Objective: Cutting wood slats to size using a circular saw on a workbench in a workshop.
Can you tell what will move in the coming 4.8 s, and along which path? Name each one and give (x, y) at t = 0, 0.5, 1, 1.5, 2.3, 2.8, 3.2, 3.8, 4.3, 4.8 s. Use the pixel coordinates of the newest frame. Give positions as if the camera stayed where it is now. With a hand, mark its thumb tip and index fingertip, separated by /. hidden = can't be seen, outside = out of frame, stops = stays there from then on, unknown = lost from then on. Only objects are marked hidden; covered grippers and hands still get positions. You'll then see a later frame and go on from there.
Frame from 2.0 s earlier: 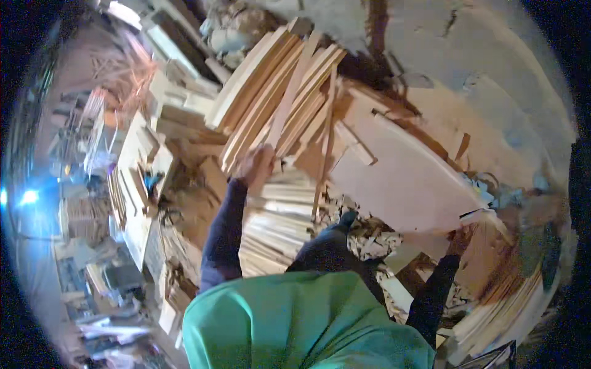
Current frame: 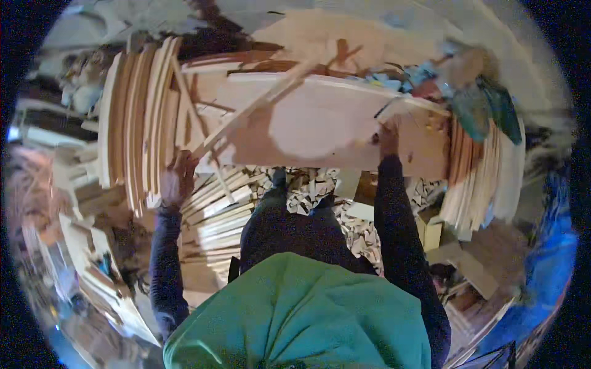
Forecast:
long wooden slat: (254, 107) (332, 85) (359, 81) (293, 88) stops
long wooden slat: hidden hidden hidden hidden hidden (170, 77) (230, 110) (223, 132) (221, 131) (210, 145)
left hand: (199, 150)/(199, 144) (264, 86)/(266, 70) (269, 78)/(267, 66) (181, 141)/(173, 136) (144, 160)/(133, 154) (173, 160)/(166, 158) (218, 175)/(216, 171) (213, 179)/(218, 168) (216, 175)/(208, 169) (248, 126)/(240, 115)
right hand: (389, 131)/(395, 122) (377, 129)/(382, 121) (380, 129)/(390, 117) (389, 127)/(383, 123) (385, 130)/(388, 122) (390, 127)/(395, 119) (391, 141)/(398, 129) (387, 125)/(389, 118) stops

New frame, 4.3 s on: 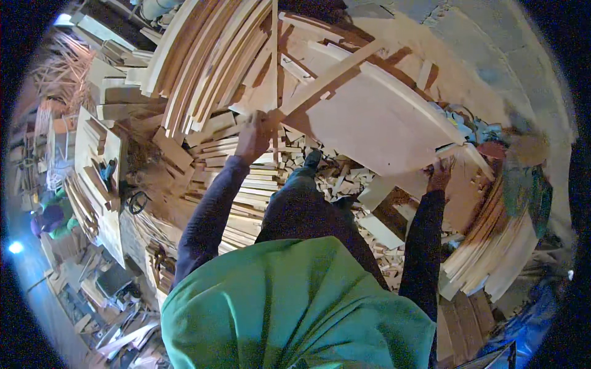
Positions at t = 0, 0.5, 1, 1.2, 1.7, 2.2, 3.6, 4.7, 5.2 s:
short wooden prop stick: (434, 158) (437, 160) (440, 162) (430, 151) (436, 159) (436, 169) (431, 156) (444, 164) (446, 177)
long wooden slat: (312, 89) (298, 97) (421, 93) (385, 95) (423, 102) (405, 89) (405, 89) hidden hidden
long wooden slat: hidden hidden hidden hidden hidden hidden (330, 32) (405, 99) (410, 97)
left hand: (272, 128)/(267, 118) (328, 99)/(326, 85) (348, 83)/(360, 80) (347, 91)/(358, 85) (397, 101)/(405, 93) (303, 55)/(306, 42) (282, 86)/(285, 71) (383, 83)/(384, 76) (387, 88)/(391, 71)
right hand: (437, 166)/(446, 160) (441, 166)/(445, 159) (434, 166)/(442, 162) (427, 153)/(423, 152) (428, 162)/(442, 158) (431, 176)/(436, 174) (441, 169)/(448, 164) (437, 170)/(444, 164) (437, 180)/(449, 173)

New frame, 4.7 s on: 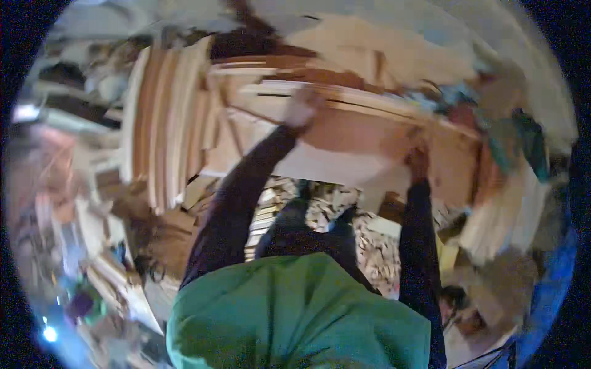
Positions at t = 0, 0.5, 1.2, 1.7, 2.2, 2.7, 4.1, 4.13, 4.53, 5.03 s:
short wooden prop stick: (413, 140) (420, 151) (395, 136) (402, 143) (399, 139) (406, 140) (411, 147) (407, 144) (403, 139) (411, 145)
long wooden slat: hidden hidden hidden hidden (180, 140) (188, 124) (251, 178) (251, 178) (261, 146) (274, 133)
left hand: (317, 99)/(315, 92) (320, 104)/(317, 87) (167, 174)/(154, 172) (173, 163)/(176, 160) (182, 166)/(197, 162) (196, 178)/(210, 170) (204, 149)/(200, 139) (199, 146)/(195, 132) (279, 135)/(284, 123) (283, 154)/(286, 144)
right hand: (409, 149)/(412, 140) (413, 159)/(421, 146) (398, 134)/(405, 125) (403, 146)/(404, 135) (407, 134)/(405, 128) (412, 145)/(414, 137) (409, 149)/(413, 139) (409, 147)/(413, 137) (408, 143)/(417, 131) (404, 147)/(411, 139)

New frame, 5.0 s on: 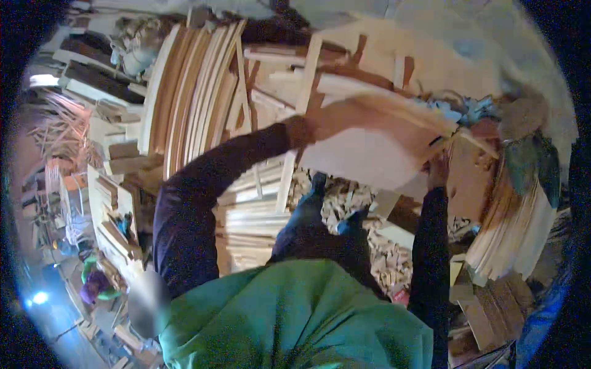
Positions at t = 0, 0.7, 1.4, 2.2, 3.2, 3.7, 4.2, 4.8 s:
short wooden prop stick: (438, 149) (423, 138) (435, 140) (424, 134) (430, 133) (429, 141) stops
long wooden slat: (301, 115) (318, 85) (386, 109) hidden hidden hidden hidden hidden
bundle of wooden slats: hidden hidden hidden (378, 92) (363, 90) (384, 102) (397, 103) (401, 102)
left hand: (307, 138)/(312, 128) (307, 87)/(324, 80) (375, 111)/(382, 102) (266, 66)/(251, 56) (222, 60)/(218, 45) (271, 77)/(257, 60) (392, 113)/(400, 85) (402, 115)/(420, 93)
right hand: (431, 150)/(438, 143) (416, 150)/(427, 139) (421, 148)/(435, 140) (415, 140)/(429, 126) (418, 133)/(433, 124) (420, 145)/(436, 135) (423, 148)/(436, 138) (424, 149)/(437, 139)

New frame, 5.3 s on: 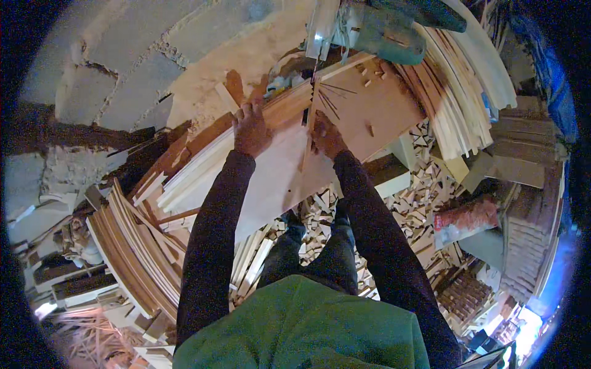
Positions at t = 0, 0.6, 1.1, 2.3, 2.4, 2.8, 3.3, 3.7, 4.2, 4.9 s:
teal circular miter saw: (374, 25) (374, 25) (374, 25) (382, 26) (372, 26) (371, 55) (361, 64) (360, 48) (363, 52) (363, 61)
short wooden prop stick: (310, 122) (320, 114) (354, 109) (359, 127) stops
left hand: (272, 127)/(255, 99) (282, 121)/(265, 96) (285, 115)/(275, 86) (273, 125)/(263, 96) (268, 127)/(258, 98) (273, 122)/(261, 91) (270, 122)/(261, 97) (266, 124)/(259, 96) (270, 123)/(261, 96) (272, 123)/(261, 95)
right hand: (311, 131)/(314, 110) (313, 127)/(323, 112) (340, 126)/(349, 121) (420, 11)/outside (422, 9)/outside (407, 61)/(420, 38) (382, 80)/(395, 57) (384, 46)/(382, 20) (377, 42)/(376, 23) (374, 65)/(377, 33)

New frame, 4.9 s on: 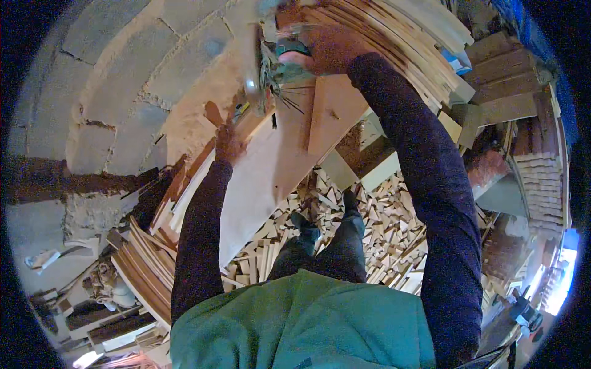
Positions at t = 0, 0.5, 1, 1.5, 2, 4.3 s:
teal circular miter saw: (288, 60) (287, 72) (295, 77) (289, 62) (286, 44) (297, 32)
bundle of wooden slats: (234, 140) (232, 139) (234, 137) (235, 134) (236, 137) (364, 155)
left hand: (248, 138)/(232, 117) (246, 139)/(231, 118) (247, 139)/(236, 119) (248, 138)/(235, 121) (248, 139)/(236, 123) (330, 203)/(324, 200)
right hand: (285, 59)/(284, 34) (285, 84)/(305, 59) (290, 111)/(309, 88) (306, 62)/(301, 47) (308, 30)/(287, 17) (398, 181)/(399, 165)

